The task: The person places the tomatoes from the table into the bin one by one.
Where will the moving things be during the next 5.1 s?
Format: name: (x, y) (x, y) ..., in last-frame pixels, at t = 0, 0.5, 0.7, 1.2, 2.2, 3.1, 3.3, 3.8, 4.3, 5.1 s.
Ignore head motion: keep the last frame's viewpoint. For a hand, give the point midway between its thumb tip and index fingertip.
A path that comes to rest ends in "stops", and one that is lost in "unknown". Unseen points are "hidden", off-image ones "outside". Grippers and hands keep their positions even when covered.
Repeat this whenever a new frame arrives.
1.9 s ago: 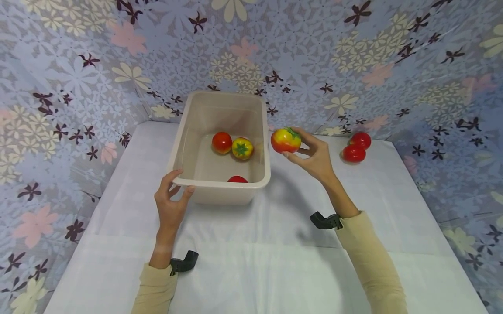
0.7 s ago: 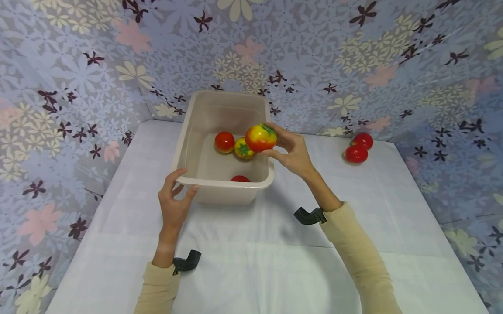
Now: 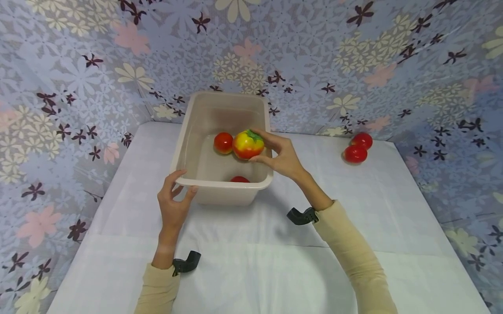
red and yellow tomato: (248, 145) (248, 162) stops
right hand: (257, 145) (258, 149) (263, 149) (283, 142) (328, 140) (360, 149) (364, 150) (365, 154) (360, 154) (361, 151)

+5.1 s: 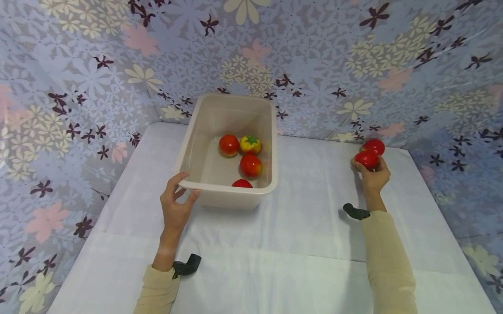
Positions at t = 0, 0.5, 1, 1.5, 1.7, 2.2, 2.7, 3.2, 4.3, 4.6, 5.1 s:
red and yellow tomato: (366, 160) (364, 159) (347, 156) (328, 149) (323, 148) (315, 145) (309, 139) (299, 134) (269, 137) (263, 143) (206, 181)
right hand: (372, 158) (372, 158) (355, 156) (337, 149) (331, 147) (325, 145) (319, 140) (310, 134) (280, 138) (278, 140) (294, 139)

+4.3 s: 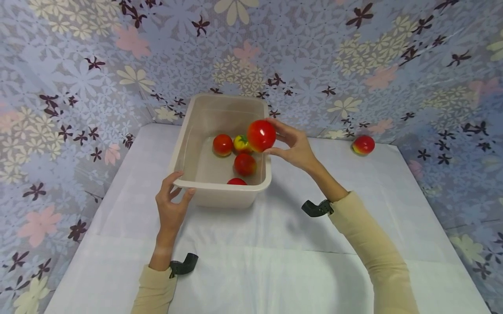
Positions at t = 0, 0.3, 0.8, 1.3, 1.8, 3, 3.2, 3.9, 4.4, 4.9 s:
red and yellow tomato: (262, 135) (256, 141) (201, 180) stops
right hand: (272, 135) (270, 138) (286, 137) (310, 132) (333, 131) (367, 145) stops

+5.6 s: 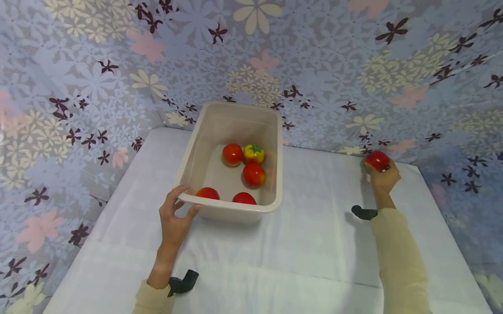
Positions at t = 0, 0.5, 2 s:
red and yellow tomato: (377, 161) (363, 152) (306, 136)
right hand: (382, 160) (369, 152) (317, 140)

